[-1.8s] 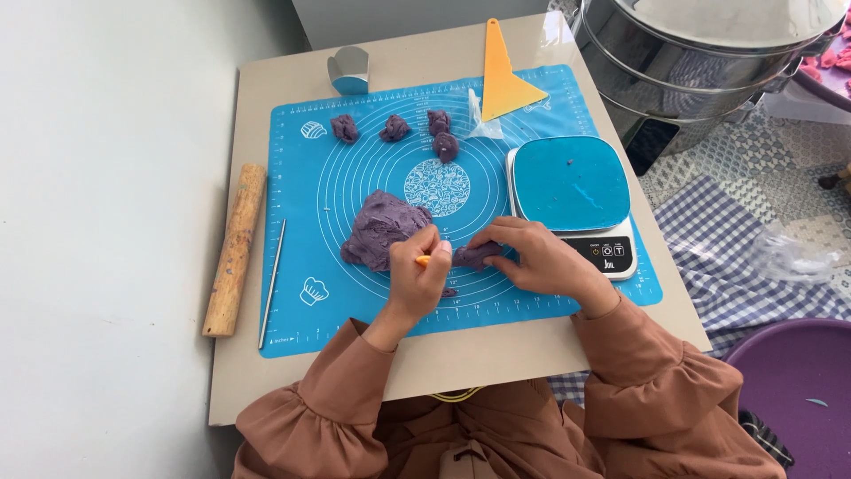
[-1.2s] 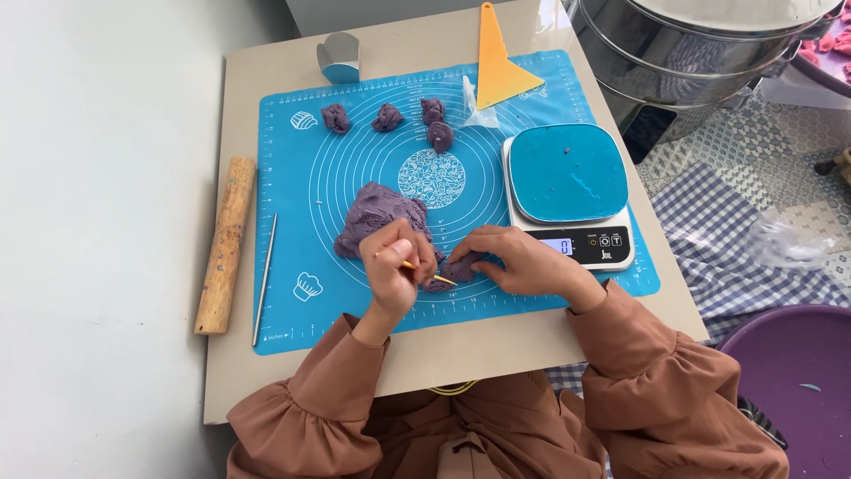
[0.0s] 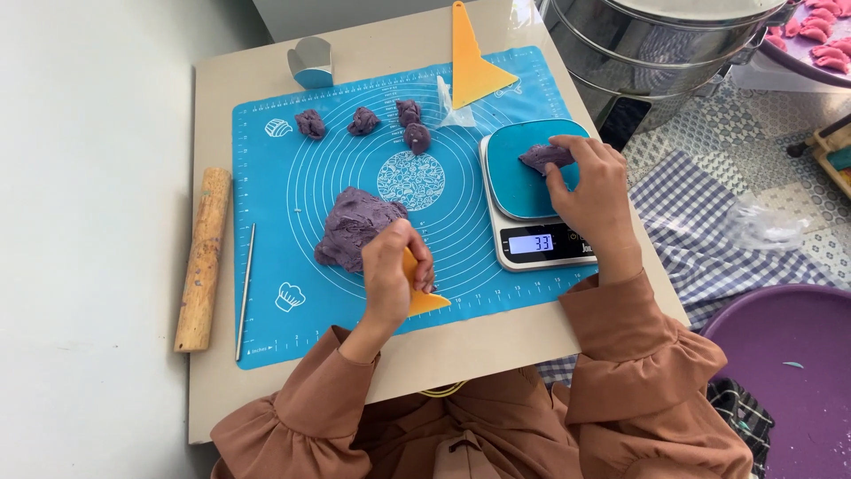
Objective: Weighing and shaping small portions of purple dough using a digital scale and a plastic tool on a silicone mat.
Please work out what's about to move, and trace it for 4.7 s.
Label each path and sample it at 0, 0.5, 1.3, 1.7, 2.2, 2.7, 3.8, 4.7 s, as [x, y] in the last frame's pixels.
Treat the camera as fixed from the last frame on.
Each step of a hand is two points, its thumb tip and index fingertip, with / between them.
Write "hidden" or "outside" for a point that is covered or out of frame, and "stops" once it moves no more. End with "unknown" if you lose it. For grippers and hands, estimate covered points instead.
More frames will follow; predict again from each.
yellow plastic dough scraper: [418, 289] [415, 273] [397, 289] [403, 291] [428, 314] [416, 255] [392, 277] [394, 290]
purple dough portion: [545, 157] [548, 158] [448, 280] [438, 278] [436, 266] [454, 248] [535, 164] [446, 273]
left hand: [404, 228]/[421, 263] [419, 241]/[432, 273] [398, 259]/[399, 296] [398, 261]/[405, 298] [460, 290]/[441, 315] [433, 236]/[432, 270] [385, 247]/[395, 285] [398, 277]/[401, 299]
right hand: [554, 167]/[550, 141] [545, 179]/[557, 144] [459, 277]/[442, 269] [444, 270]/[425, 267] [445, 271]/[427, 268] [465, 240]/[445, 237] [551, 162]/[547, 142] [448, 271]/[432, 264]

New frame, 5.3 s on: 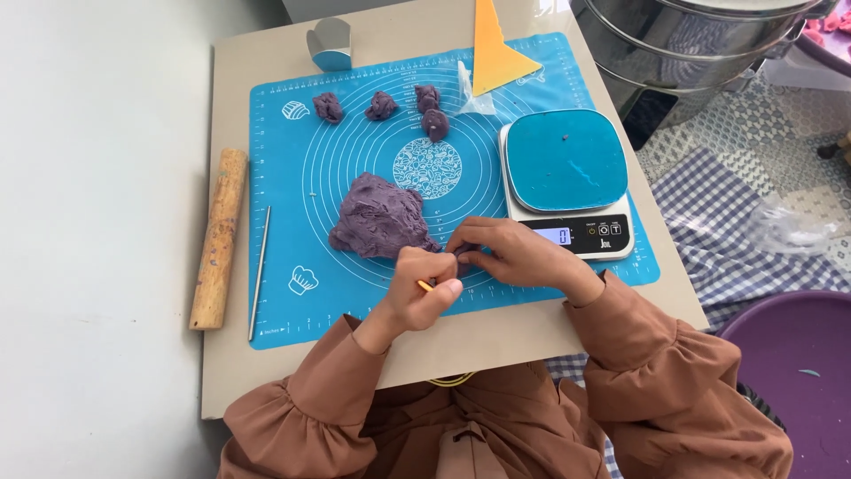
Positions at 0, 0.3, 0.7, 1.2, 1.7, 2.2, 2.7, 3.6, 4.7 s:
yellow plastic dough scraper: [427, 286] [426, 291] [436, 277] [438, 253] [434, 253] [433, 251] [429, 270] [406, 260] [394, 254]
purple dough portion: [464, 254] [466, 252] [473, 246] [484, 205] [568, 153] stops
left hand: [458, 280]/[434, 296] [450, 284]/[430, 302] [468, 258]/[445, 281] [463, 227]/[455, 266] [459, 227]/[457, 263] [457, 227]/[459, 259] [455, 239]/[444, 275] [391, 232]/[416, 264] [369, 231]/[401, 258]
right hand: [459, 257]/[448, 255] [456, 257]/[450, 253] [458, 255]/[451, 250] [487, 200]/[477, 193] [588, 140]/[576, 128] [610, 127]/[589, 121] [568, 161]/[577, 130] [455, 278]/[444, 262] [433, 280]/[431, 253]

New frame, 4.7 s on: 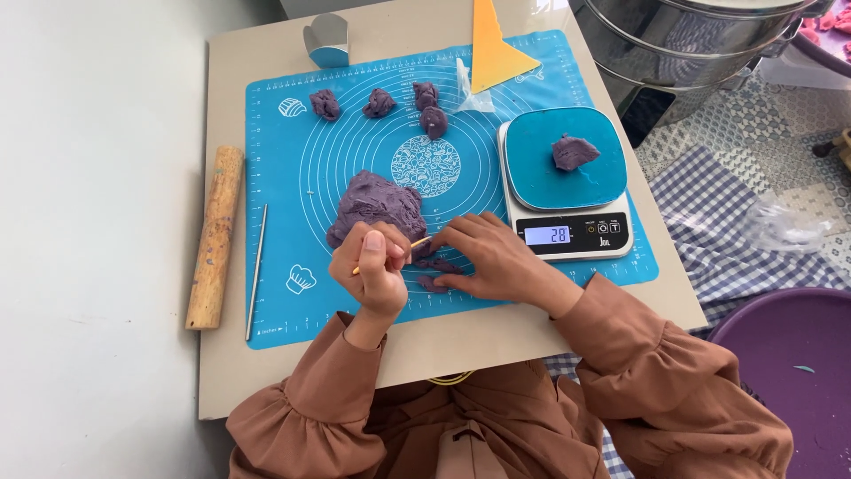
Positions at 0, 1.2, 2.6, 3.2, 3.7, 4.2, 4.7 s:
yellow plastic dough scraper: [396, 254] [428, 265] [416, 261] [420, 264] [427, 263] stops
purple dough portion: [573, 153] [573, 153] [573, 153] [570, 153] [593, 150] [590, 159] [616, 191]
left hand: [371, 231]/[403, 258] [411, 227]/[433, 262] [429, 235]/[447, 274] [435, 240]/[447, 278] [442, 241]/[454, 277] stops
right hand: [435, 280]/[432, 253] [453, 276]/[454, 271] [627, 131]/[610, 123] [564, 165]/[566, 126] [571, 158]/[592, 133] [587, 167]/[584, 132] [644, 115]/[626, 180]

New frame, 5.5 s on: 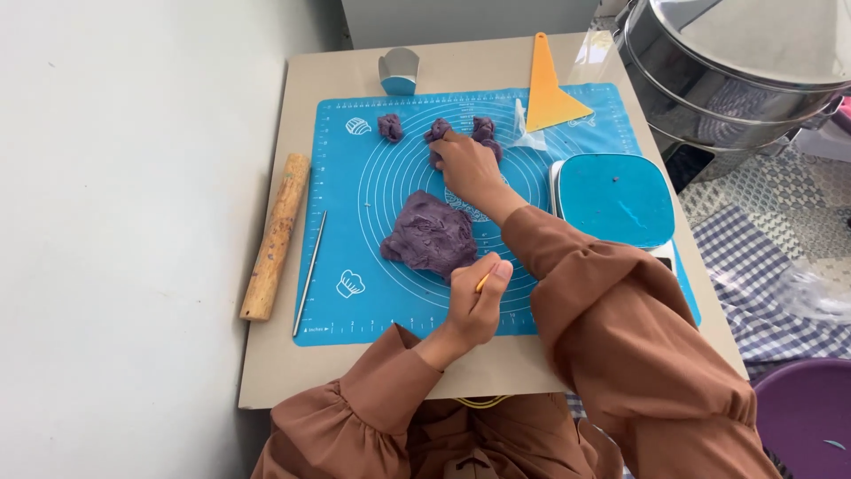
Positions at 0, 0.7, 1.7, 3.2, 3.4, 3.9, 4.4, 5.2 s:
yellow plastic dough scraper: [483, 281] [445, 263] [462, 272] [459, 266] [464, 261] stops
left hand: [501, 261]/[496, 298] [407, 236]/[442, 268] [439, 248]/[467, 287] [428, 250]/[458, 285] [429, 239]/[452, 276] [437, 231]/[448, 268] [436, 225]/[446, 262] [453, 222]/[462, 262]
right hand: [441, 165]/[433, 146] [471, 275]/[489, 243] [464, 283]/[472, 257] [465, 275]/[476, 263] [463, 275]/[476, 263] [461, 271]/[474, 258] [461, 268]/[470, 251] [462, 265]/[472, 252]

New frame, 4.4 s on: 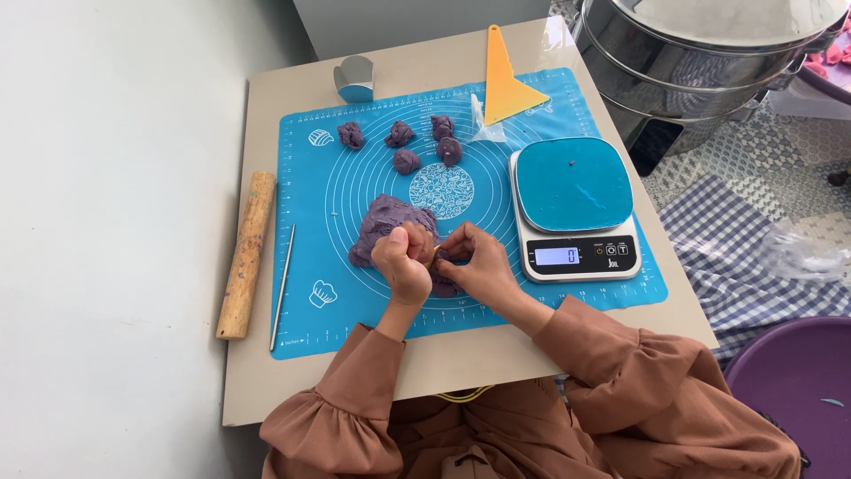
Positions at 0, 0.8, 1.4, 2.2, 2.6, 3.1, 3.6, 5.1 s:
left hand: [401, 227]/[417, 262] [415, 223]/[430, 260] [397, 222]/[416, 256] [418, 230]/[436, 263] [431, 235]/[443, 270] [395, 238]/[414, 273] [404, 237]/[422, 273] [441, 215]/[455, 254]

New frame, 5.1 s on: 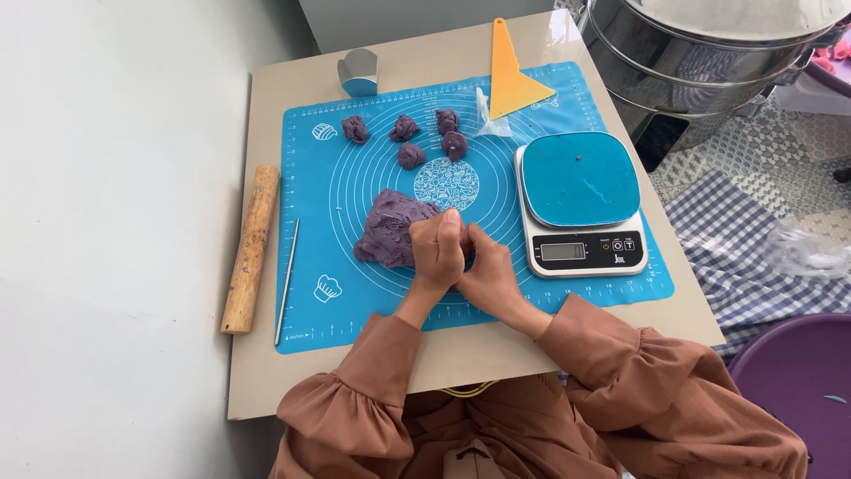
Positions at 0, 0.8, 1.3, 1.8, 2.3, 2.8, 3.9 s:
small purple dough piece: hidden [468, 260] [466, 264] [453, 271] stops
left hand: [447, 211]/[460, 250] [438, 212]/[461, 246] [432, 217]/[451, 252] [414, 227]/[436, 263] [402, 234]/[427, 270] [412, 239]/[435, 275] [430, 246]/[446, 278]
right hand: [443, 263]/[456, 254] [446, 269]/[456, 256] [442, 271]/[453, 257] [445, 272]/[455, 257] [446, 273]/[456, 257] [448, 275]/[445, 255] [433, 285]/[446, 264]

